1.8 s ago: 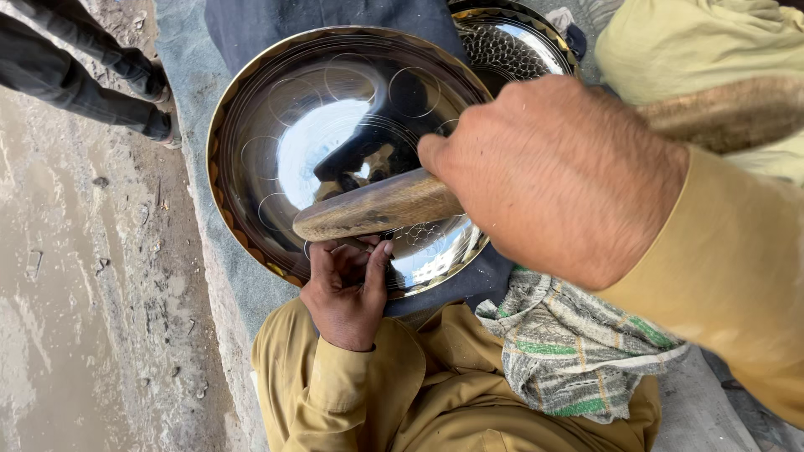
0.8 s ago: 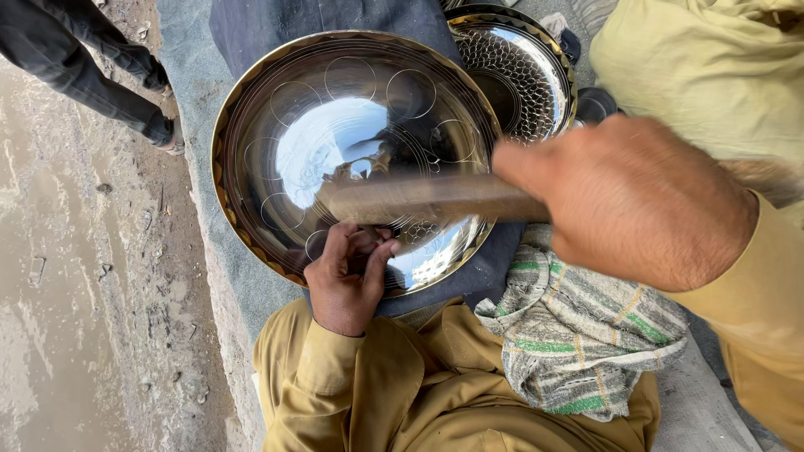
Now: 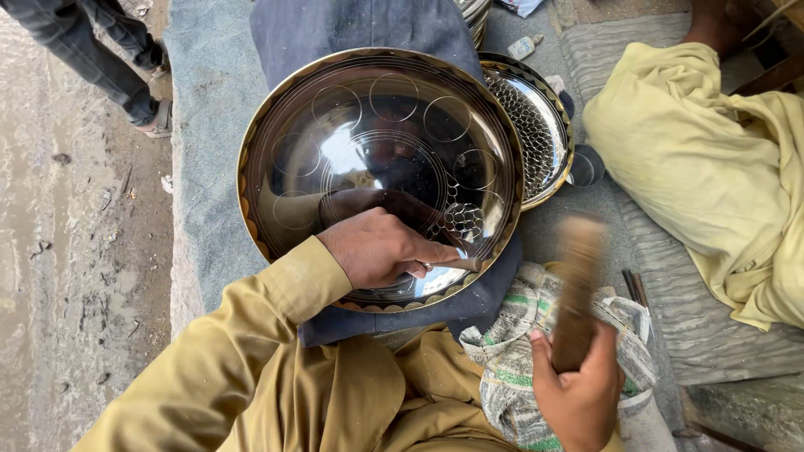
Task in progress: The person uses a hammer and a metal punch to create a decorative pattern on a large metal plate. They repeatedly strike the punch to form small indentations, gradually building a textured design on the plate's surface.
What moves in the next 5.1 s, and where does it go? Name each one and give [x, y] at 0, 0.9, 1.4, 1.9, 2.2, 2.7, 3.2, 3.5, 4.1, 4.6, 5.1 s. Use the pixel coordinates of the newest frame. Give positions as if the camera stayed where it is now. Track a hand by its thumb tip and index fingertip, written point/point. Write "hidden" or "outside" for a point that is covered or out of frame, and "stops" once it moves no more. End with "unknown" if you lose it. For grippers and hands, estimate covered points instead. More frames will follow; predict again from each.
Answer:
wooden mallet stick: [573, 329] [537, 215] [489, 167] [466, 180] [529, 216] [552, 310] [531, 220] [560, 201] [490, 167] [557, 179] [561, 221]
small metal punch: [452, 262] [377, 235] [354, 239] [358, 240] [398, 215] [452, 245] [393, 218] [373, 227] [335, 244] [368, 229] [404, 214]
left hand: [422, 273]/[457, 251] [398, 240]/[386, 218] [389, 240]/[370, 235] [389, 243]/[368, 240] [412, 236]/[410, 212] [405, 247]/[457, 231] [402, 236]/[405, 212] [389, 233]/[373, 227] [371, 243]/[348, 233] [380, 232]/[358, 214] [406, 232]/[413, 198]
right hand: [542, 330]/[581, 314] [539, 238]/[517, 197] [474, 173]/[467, 140] [456, 178]/[454, 147] [543, 235]/[537, 208] [537, 327]/[555, 299] [552, 241]/[549, 208] [517, 204]/[506, 187] [414, 213]/[427, 194] [488, 203]/[489, 191] [579, 253]/[582, 208]

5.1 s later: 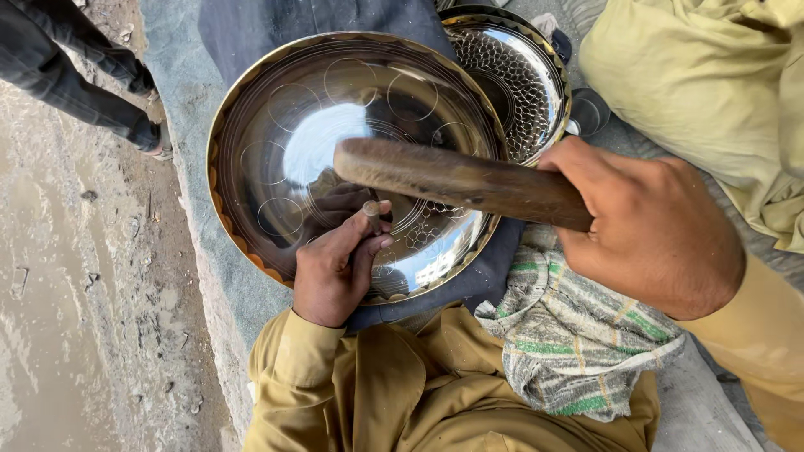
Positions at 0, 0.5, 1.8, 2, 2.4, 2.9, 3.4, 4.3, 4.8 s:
wooden mallet stick: [534, 195] [514, 178] [557, 218] [579, 233] [530, 294] [573, 238] [553, 284] [527, 220] [531, 197]
small metal punch: [374, 220] hidden [442, 211] [447, 212] [329, 188] [432, 213] [454, 224] [404, 214] [407, 207]
left hand: [382, 237]/[379, 202] [367, 237]/[345, 230] [431, 236]/[450, 194] [427, 232]/[450, 197] [367, 217]/[345, 171] [423, 237]/[442, 195] [425, 240]/[457, 215] [404, 234]/[402, 197] [409, 234]/[410, 188]
right hand: [561, 225]/[553, 178] [472, 195]/[459, 162] [544, 256]/[574, 207] [581, 266]/[589, 216] [558, 301]/[540, 267] [563, 275]/[591, 234] [538, 302]/[561, 281] [552, 251]/[551, 207] [557, 237]/[551, 181]

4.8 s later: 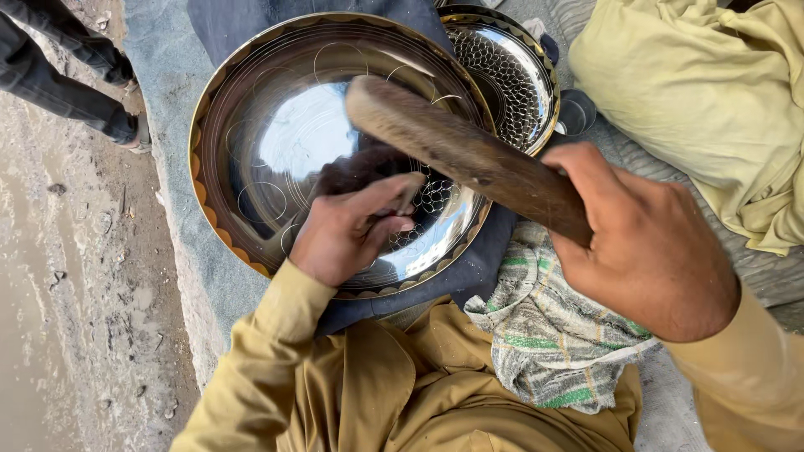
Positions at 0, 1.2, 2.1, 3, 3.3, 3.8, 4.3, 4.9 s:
wooden mallet stick: [534, 188] [532, 275] [529, 172] [508, 284] [536, 248] [451, 185] [527, 187] [537, 282]
small metal punch: [407, 196] [437, 224] [358, 207] [436, 237] [417, 222] [394, 215] [372, 207] [423, 226]
left hand: [409, 224]/[411, 176] [400, 237]/[434, 210] [386, 221]/[368, 199] [403, 243]/[446, 223] [397, 237]/[419, 205] [369, 235]/[352, 221] [389, 232]/[379, 199] [409, 245]/[429, 214]
right hand: [558, 230]/[556, 172] [533, 302]/[543, 266] [537, 199]/[518, 138] [507, 304]/[527, 278] [537, 286]/[539, 242] [488, 198]/[456, 158] [551, 217]/[535, 153] [532, 308]/[543, 259]

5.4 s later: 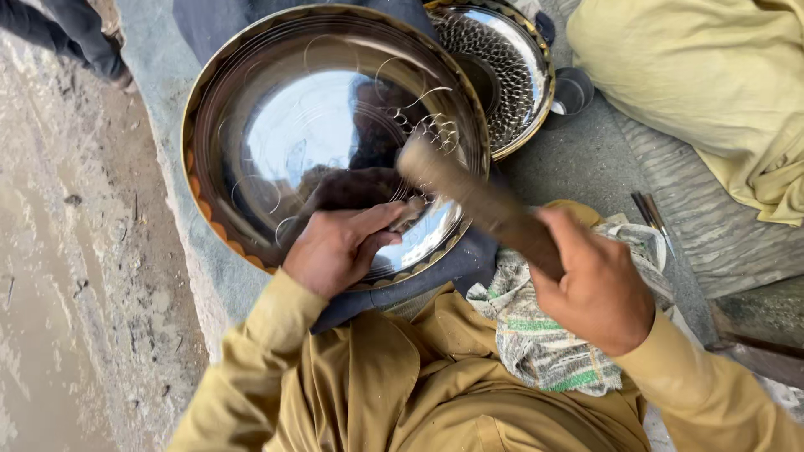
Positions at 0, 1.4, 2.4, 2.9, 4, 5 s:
wooden mallet stick: [521, 232] [545, 202] [537, 265] [480, 174] [503, 287] [507, 289]
small metal punch: [404, 216] [388, 217] [417, 236] [356, 220] [432, 257] [416, 251]
left hand: [401, 240]/[411, 202] [399, 236]/[384, 199] [405, 257]/[422, 222] [378, 243]/[363, 215] [408, 268]/[438, 246] [401, 268]/[429, 236]
right hand: [533, 262]/[537, 222] [558, 204]/[521, 166] [505, 289]/[521, 267] [499, 193]/[468, 155] [497, 312]/[515, 278] [511, 309]/[524, 281]

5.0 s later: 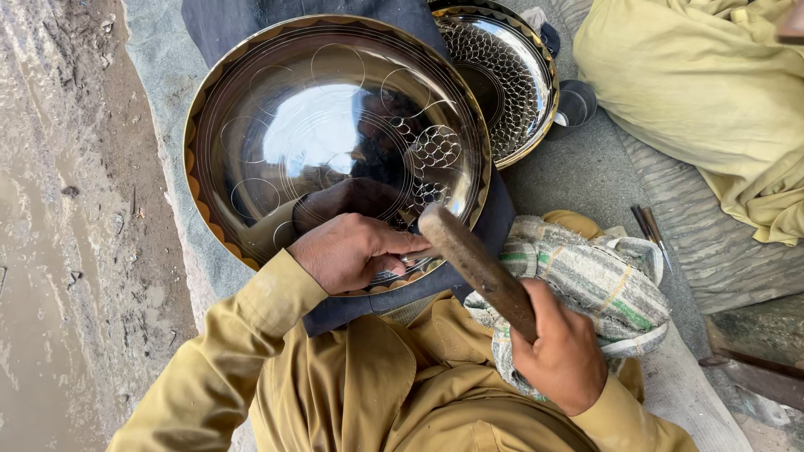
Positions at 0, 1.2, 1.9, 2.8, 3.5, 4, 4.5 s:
wooden mallet stick: [506, 295] [439, 158] [493, 188] [505, 210] [510, 208] [403, 163] [497, 226]
small metal punch: [420, 254] [317, 243] [339, 227] [385, 214] [369, 217] [328, 235] [379, 224]
left hand: [403, 271]/[432, 239] [347, 258]/[314, 233] [365, 251]/[338, 215] [384, 248]/[382, 210] [376, 245]/[369, 206] [364, 246]/[335, 237] [382, 249]/[375, 209]
right hand: [510, 315]/[524, 287] [445, 169]/[420, 141] [469, 230]/[488, 185] [524, 234]/[523, 197] [514, 239]/[522, 205] [436, 168]/[407, 137] [521, 252]/[500, 215]

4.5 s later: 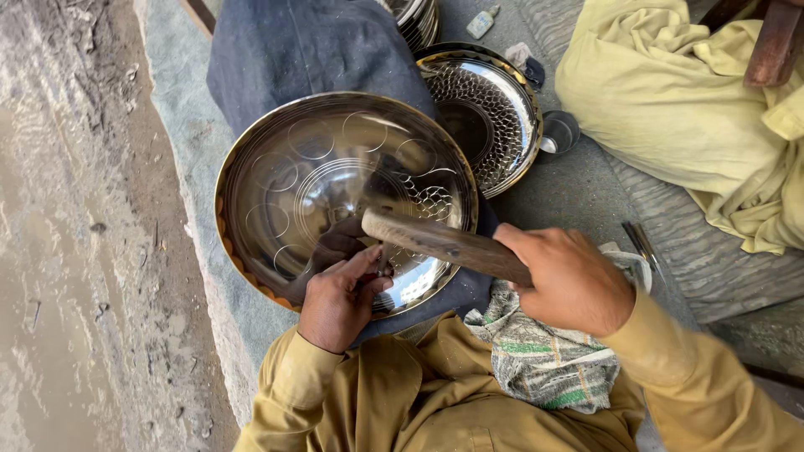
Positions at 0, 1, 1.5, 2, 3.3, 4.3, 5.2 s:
wooden mallet stick: [490, 257] [479, 251] [434, 205] [478, 244] [421, 179] [510, 232] [489, 297]
small metal punch: [382, 257] [386, 255] [344, 272] [374, 254] [355, 252] [394, 250] [415, 275]
left hand: [385, 280]/[377, 243] [377, 280]/[381, 244] [366, 279]/[336, 261] [377, 280]/[373, 242] [377, 272]/[349, 248] [397, 279]/[392, 243] [407, 289]/[426, 263]
right hand: [514, 281]/[492, 247] [497, 275]/[490, 246] [443, 228]/[421, 204] [497, 265]/[476, 236] [443, 202]/[412, 161] [525, 260]/[531, 231] [489, 330]/[502, 308]

